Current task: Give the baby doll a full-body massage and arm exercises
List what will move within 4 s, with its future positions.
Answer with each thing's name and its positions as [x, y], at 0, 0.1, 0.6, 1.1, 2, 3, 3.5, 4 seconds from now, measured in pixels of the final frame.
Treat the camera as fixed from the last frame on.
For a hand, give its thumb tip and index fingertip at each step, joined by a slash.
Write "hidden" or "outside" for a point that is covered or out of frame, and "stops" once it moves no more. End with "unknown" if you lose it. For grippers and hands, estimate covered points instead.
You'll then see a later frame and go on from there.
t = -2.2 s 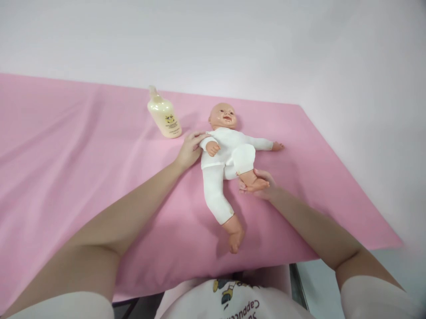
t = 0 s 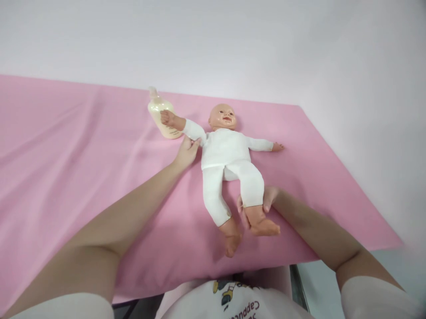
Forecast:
left hand: [200, 137]/[201, 134] [204, 141]/[205, 137] [207, 145]/[210, 136] [198, 135]/[199, 134] [203, 140]/[205, 135] [205, 148]/[209, 135] [205, 142]/[205, 143] [204, 145]/[201, 149]
right hand: [268, 212]/[242, 214] [273, 201]/[247, 204] [254, 183]/[237, 185] [263, 202]/[236, 207] [255, 189]/[232, 190] [251, 174]/[235, 183] [253, 184]/[233, 198] [248, 193]/[236, 198]

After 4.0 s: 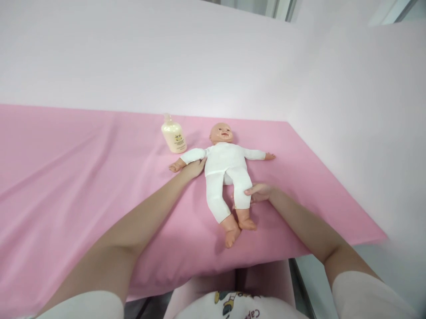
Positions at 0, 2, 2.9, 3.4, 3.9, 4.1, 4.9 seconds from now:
left hand: [206, 157]/[203, 161] [230, 197]/[235, 198] [207, 181]/[220, 194] [203, 222]/[234, 209] unknown
right hand: [245, 194]/[236, 200] [263, 152]/[258, 150] unknown

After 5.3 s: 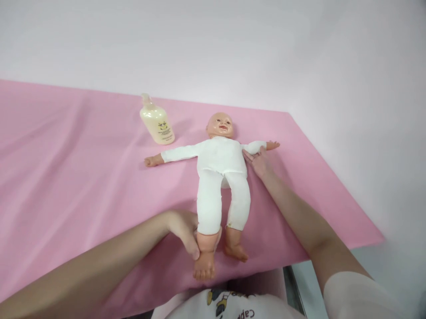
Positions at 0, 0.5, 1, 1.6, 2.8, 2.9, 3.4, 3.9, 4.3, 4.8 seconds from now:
left hand: [186, 270]/[209, 256] [202, 185]/[207, 204] [200, 221]/[214, 231] [190, 180]/[195, 203] [192, 222]/[200, 234] unknown
right hand: [260, 146]/[253, 143] [236, 161]/[234, 148] [253, 146]/[254, 140] [250, 149]/[251, 138] [250, 148]/[251, 139] [245, 152]/[246, 141] [239, 159]/[236, 151] [258, 144]/[252, 143] [236, 163]/[231, 152] [240, 157]/[237, 147]

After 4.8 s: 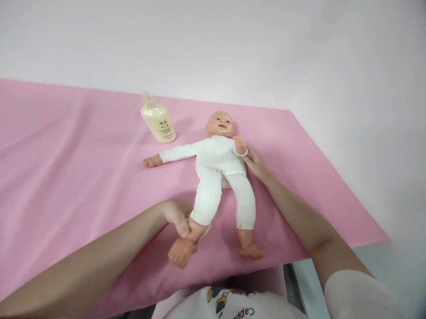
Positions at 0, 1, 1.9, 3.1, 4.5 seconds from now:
left hand: [189, 246]/[199, 240] [198, 204]/[206, 226] [183, 179]/[189, 198] [182, 179]/[190, 199] [193, 181]/[204, 200]
right hand: [241, 155]/[238, 145] [240, 157]/[237, 147] [248, 150]/[250, 141] [253, 147]/[254, 143] [244, 152]/[247, 146]

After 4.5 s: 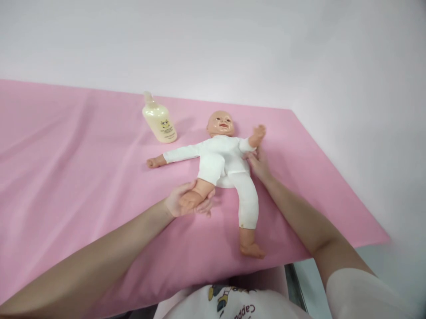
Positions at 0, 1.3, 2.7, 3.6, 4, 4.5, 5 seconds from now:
left hand: [195, 181]/[206, 200] [198, 195]/[208, 209] [200, 201]/[215, 198] [196, 213]/[210, 219] [206, 191]/[213, 210] [200, 227]/[207, 242] unknown
right hand: [246, 152]/[248, 145] [243, 153]/[243, 147] [238, 160]/[233, 151] [258, 144]/[258, 140] [236, 161]/[234, 153] [256, 146]/[258, 143] unknown

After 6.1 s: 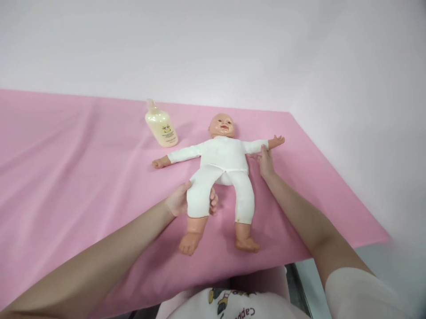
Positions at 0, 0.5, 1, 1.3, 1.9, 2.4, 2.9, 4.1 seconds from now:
left hand: [186, 181]/[208, 200] [207, 202]/[215, 211] [211, 197]/[218, 195] [211, 199]/[206, 198] [253, 141]/[253, 132] [259, 153]/[258, 146] [259, 156]/[262, 148] [260, 159]/[260, 151]
right hand: [261, 143]/[267, 136] [267, 140]/[269, 134] [260, 143]/[263, 135] [259, 144]/[258, 138] [258, 143]/[257, 137] [247, 151]/[246, 147] [261, 143]/[249, 150] [267, 142]/[251, 149]

